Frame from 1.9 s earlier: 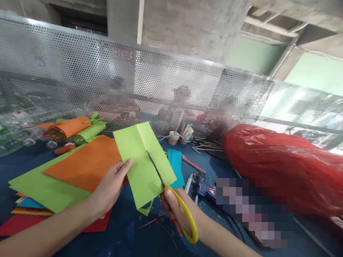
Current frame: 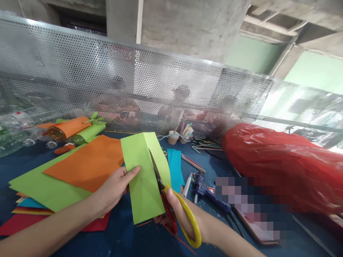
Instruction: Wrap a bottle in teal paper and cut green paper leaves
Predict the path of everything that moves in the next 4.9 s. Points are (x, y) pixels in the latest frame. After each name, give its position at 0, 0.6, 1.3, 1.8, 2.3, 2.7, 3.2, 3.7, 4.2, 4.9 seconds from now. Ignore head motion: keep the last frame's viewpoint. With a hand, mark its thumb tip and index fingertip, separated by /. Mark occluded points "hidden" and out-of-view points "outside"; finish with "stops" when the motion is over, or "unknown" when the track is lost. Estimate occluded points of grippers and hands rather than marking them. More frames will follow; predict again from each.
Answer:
left hand: (144, 167)/(149, 170) (145, 167)/(150, 169) (145, 168)/(151, 170) (145, 167)/(150, 169) (145, 167)/(151, 168) (142, 164)/(147, 162) (142, 165)/(147, 164) stops
right hand: (162, 186)/(153, 212) (165, 189)/(162, 220) (165, 190)/(157, 212) (165, 191)/(161, 212) (163, 190)/(164, 216) (161, 194)/(163, 213) (163, 197)/(157, 211) (163, 196)/(158, 210) (161, 195)/(158, 209) unknown

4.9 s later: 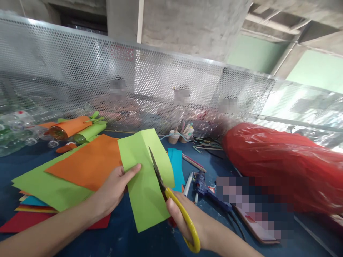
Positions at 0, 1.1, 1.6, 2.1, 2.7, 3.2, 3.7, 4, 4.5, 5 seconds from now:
light green paper sheet: (146, 178) (148, 181) (148, 181) (147, 181) (145, 186) (146, 188) (147, 189) stops

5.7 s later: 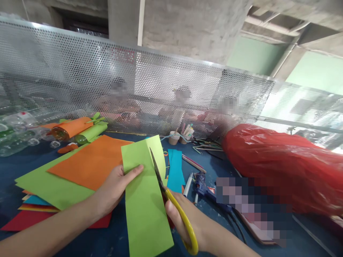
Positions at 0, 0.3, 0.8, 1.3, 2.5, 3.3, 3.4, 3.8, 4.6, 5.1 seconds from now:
light green paper sheet: (146, 193) (145, 184) (142, 192) (141, 193) (142, 193) (142, 193) (142, 193) (142, 194) (142, 187) (144, 186)
yellow and red handled scissors: (163, 189) (163, 190) (161, 195) (161, 196) (162, 195) (162, 195) (162, 195) (162, 195) (162, 192) (164, 190)
left hand: (146, 166)/(151, 166) (143, 165)/(147, 160) (142, 163)/(140, 157) (143, 164)/(141, 159) (142, 164)/(141, 159) (143, 163)/(142, 158) (143, 164)/(142, 159) (142, 163)/(142, 158) (139, 161)/(141, 156) (144, 165)/(146, 161)
right hand: (165, 202)/(165, 216) (165, 202)/(166, 215) (160, 209)/(157, 213) (161, 208)/(159, 214) (162, 207)/(159, 214) (162, 205)/(160, 214) (162, 205)/(160, 214) (162, 202)/(162, 214) (169, 209)/(163, 220) (173, 207)/(162, 220)

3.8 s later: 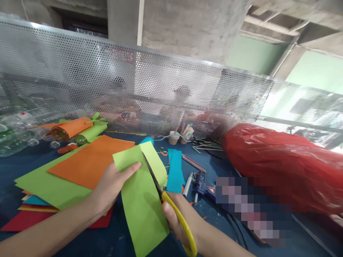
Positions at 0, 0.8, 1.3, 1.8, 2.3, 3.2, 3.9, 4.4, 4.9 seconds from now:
light green paper sheet: (142, 193) (142, 187) (144, 186) (144, 189) (148, 196) (148, 197) (148, 196) (148, 196) (146, 202)
left hand: (142, 162)/(142, 158) (139, 161)/(141, 156) (143, 165)/(146, 161) (143, 166)/(146, 162) (143, 166)/(145, 161) (143, 166)/(145, 161) (139, 163)/(144, 162) (140, 164)/(144, 163) (143, 168)/(147, 168)
right hand: (161, 202)/(162, 214) (168, 208)/(163, 219) (173, 207)/(161, 220) unknown

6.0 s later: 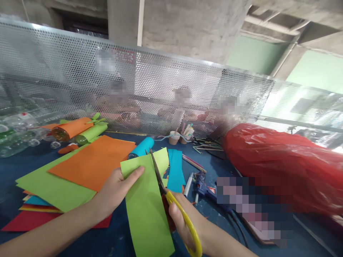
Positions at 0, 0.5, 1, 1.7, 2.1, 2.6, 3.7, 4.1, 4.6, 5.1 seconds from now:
right hand: (170, 204)/(163, 213) (169, 203)/(162, 211) (169, 203)/(163, 212) (170, 202)/(165, 212) (169, 202)/(165, 212) (169, 203)/(166, 212) (169, 201)/(163, 212) (167, 206)/(161, 213) (166, 209)/(158, 212) (164, 208)/(158, 210)

